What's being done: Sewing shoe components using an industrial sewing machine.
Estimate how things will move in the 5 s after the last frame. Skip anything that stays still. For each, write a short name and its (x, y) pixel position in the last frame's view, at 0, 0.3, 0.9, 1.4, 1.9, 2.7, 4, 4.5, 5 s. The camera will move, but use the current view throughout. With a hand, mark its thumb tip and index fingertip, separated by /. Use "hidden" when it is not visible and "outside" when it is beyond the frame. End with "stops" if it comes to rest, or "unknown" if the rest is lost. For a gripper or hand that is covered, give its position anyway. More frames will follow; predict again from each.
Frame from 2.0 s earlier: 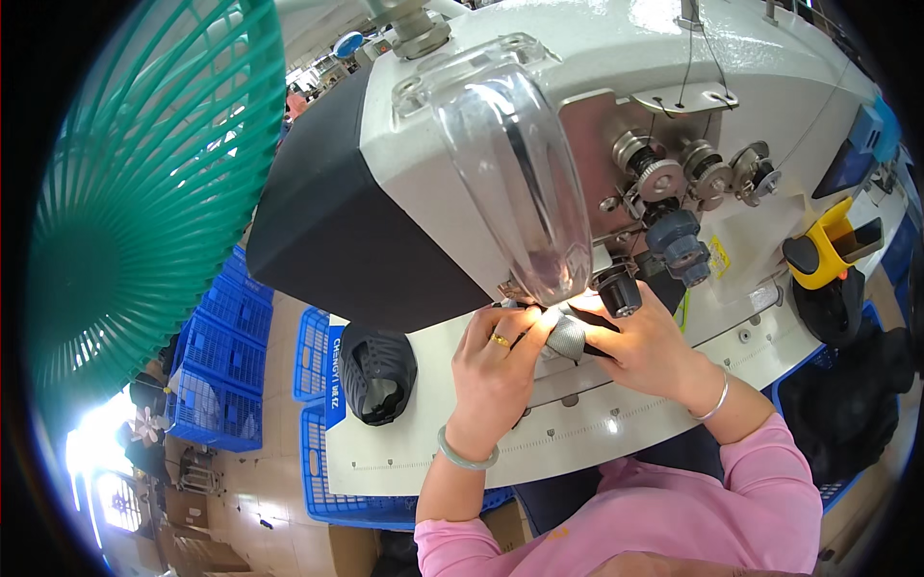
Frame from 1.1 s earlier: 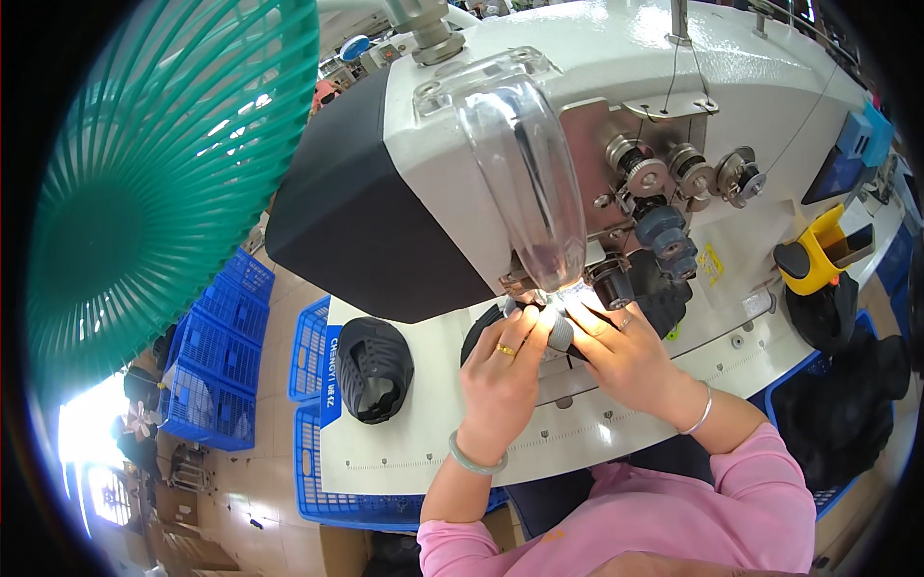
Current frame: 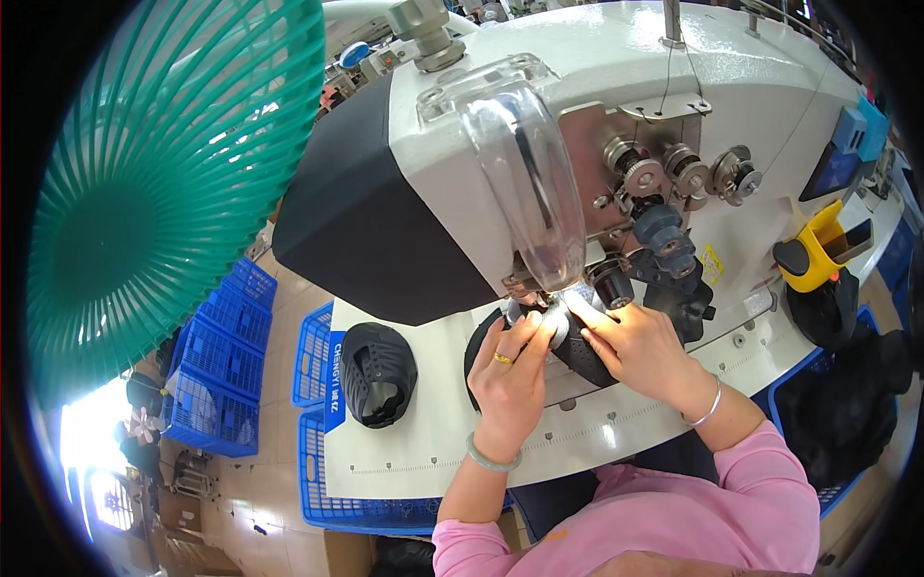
black shoe upper: (642, 306) (646, 310) (642, 314) (634, 312) (630, 310) (625, 313) (607, 316) (594, 312) (588, 303)
left hand: (542, 343)/(549, 323) (535, 341)/(544, 319) (532, 335)/(532, 317) (529, 336)/(541, 320) (528, 327)/(535, 315) (526, 326)/(534, 315) (537, 327)/(541, 318) (546, 355)/(541, 318) (559, 361)/(550, 319)
right hand: (586, 338)/(575, 310) (580, 340)/(574, 310) (577, 337)/(571, 308) (576, 336)/(567, 299) (579, 330)/(587, 316) (574, 321)/(584, 315) (569, 294)/(564, 282) (592, 335)/(577, 306) (590, 324)/(577, 302)

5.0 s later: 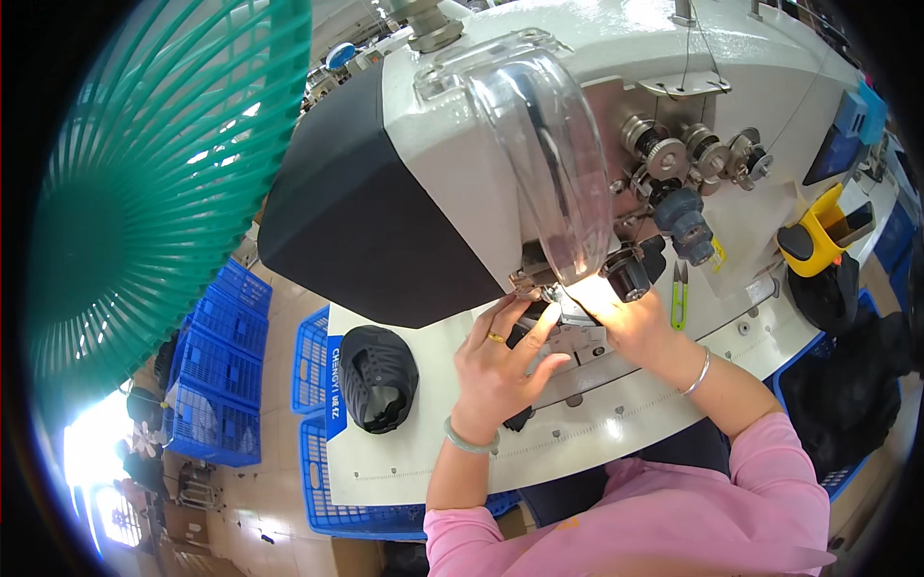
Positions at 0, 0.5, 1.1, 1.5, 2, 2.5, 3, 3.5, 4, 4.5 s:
black shoe upper: (592, 296) (599, 283) (596, 280) (601, 276) (665, 239) (584, 430) (589, 431) (584, 429) (580, 431) (553, 427)
left hand: (564, 357)/(554, 314) (565, 357)/(553, 316) (565, 351)/(557, 312) (535, 332)/(527, 304) (353, 268)/(339, 257) (539, 382)/(525, 392) (554, 358)/(574, 371) (536, 370)/(561, 375) (560, 388)/(565, 389) (492, 431)/(492, 407)
right hand: (595, 318)/(581, 296) (592, 307)/(574, 291) (588, 299)/(580, 292) (596, 296)/(588, 288) (611, 279)/(602, 259) (557, 391)/(545, 383) (582, 347)/(586, 376) (574, 351)/(587, 372) (568, 356)/(583, 380) (590, 357)/(575, 349)

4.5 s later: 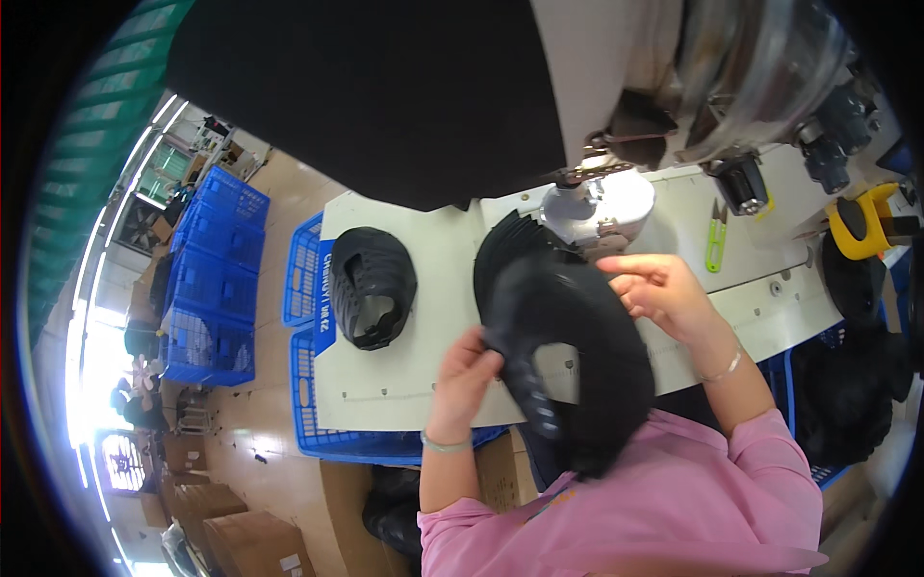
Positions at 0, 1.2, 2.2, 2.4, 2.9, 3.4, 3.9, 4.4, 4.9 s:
black shoe upper: (570, 361) (365, 284) stops
black shoe upper: hidden (860, 297) (629, 262) (641, 258) (649, 258) (649, 251) (651, 242) (655, 252) (647, 237)
curved black trim strip: hidden (530, 279) (532, 316) (559, 321) (565, 301) (566, 295) (568, 290) (562, 295) (565, 289)
left hand: (497, 355)/(498, 327) (545, 272)/(519, 222) (536, 285)/(543, 236) (580, 296)/(585, 254) (582, 277)/(589, 243) (580, 266)/(592, 232) (578, 254)/(588, 222) (575, 259)/(583, 235) (575, 250)/(583, 224)
right hand: (620, 283)/(601, 271) (882, 314)/(890, 299) (649, 258)/(629, 237) (646, 261)/(627, 239) (658, 254)/(635, 225) (659, 239)/(639, 221) (667, 247)/(634, 227) (665, 251)/(633, 231) (664, 243)/(637, 214)

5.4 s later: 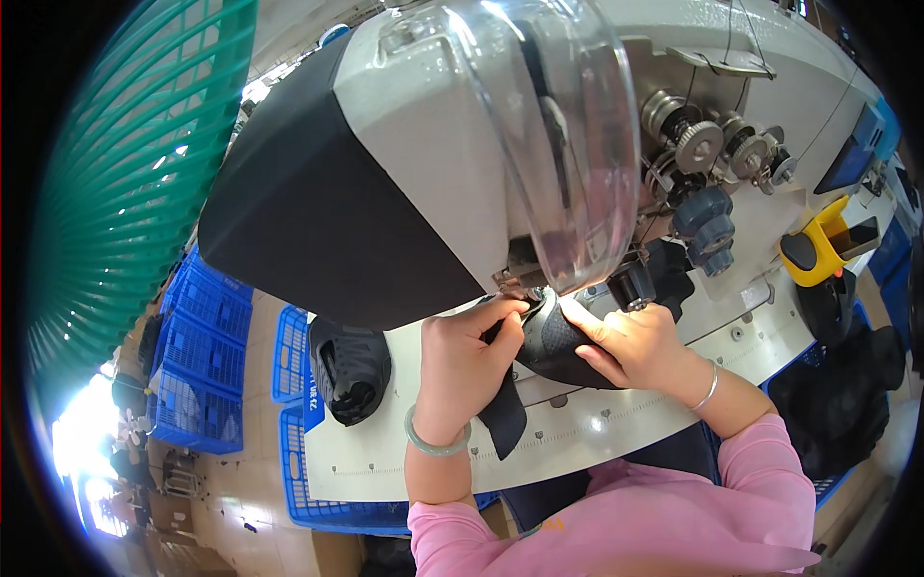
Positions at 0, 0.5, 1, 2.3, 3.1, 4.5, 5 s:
black shoe upper: (599, 329) (596, 332) (603, 325) (607, 297) (605, 296) (616, 293) (619, 294)
curved black trim strip: (501, 389) (523, 385) (534, 376) (578, 346) (583, 349) (576, 342) (580, 340)
left hand: (512, 322)/(520, 304) (530, 334)/(532, 313) (494, 374)/(527, 323) (518, 346)/(534, 314) (525, 344)/(543, 312) stops
right hand: (580, 350)/(568, 313) (586, 346)/(571, 308) (581, 337)/(579, 300) (597, 349)/(578, 336) (584, 341)/(574, 323) (584, 340)/(562, 318) (585, 347)/(563, 318)

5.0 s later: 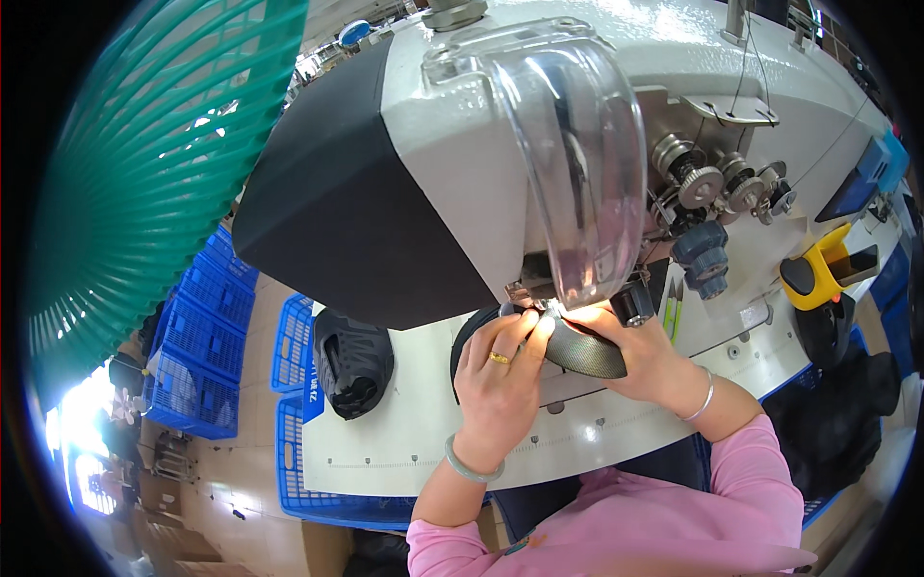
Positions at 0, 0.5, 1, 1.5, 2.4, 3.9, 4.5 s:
black shoe upper: (621, 307) (619, 308) (615, 322) (611, 326) (611, 322) (614, 336) (612, 328)
curved black trim strip: (580, 349) (575, 348) (574, 324) (556, 339) (564, 350) (570, 360) (570, 351)
left hand: (529, 354)/(545, 326) (526, 351)/(546, 322) (539, 336)/(540, 317) (522, 348)/(534, 322) stops
right hand: (585, 356)/(566, 327) (580, 359)/(563, 332) (583, 364)/(565, 335) (591, 356)/(573, 337) (585, 362)/(570, 338) (586, 374)/(566, 352) (579, 367)/(567, 350)

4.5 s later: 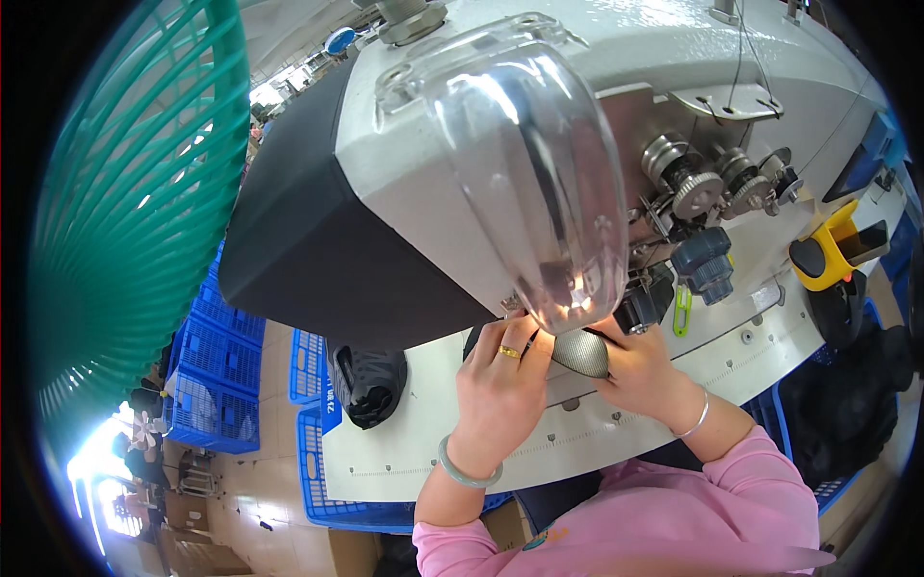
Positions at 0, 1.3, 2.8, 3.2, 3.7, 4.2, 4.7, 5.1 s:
curved black trim strip: (579, 351) (577, 344) (563, 348) (571, 344) (575, 300) (569, 345) (566, 337) (563, 336)
left hand: (535, 355)/(546, 338) (534, 352)/(548, 329) (531, 349)/(544, 330) (535, 353)/(549, 327) (534, 332)/(534, 315) (536, 350)/(548, 332) stops
right hand: (590, 365)/(576, 349) (596, 363)/(578, 345) (594, 361)/(576, 343) (606, 355)/(585, 341) (573, 363)/(561, 339) (605, 356)/(576, 338) (604, 352)/(577, 334) (607, 347)/(580, 328)

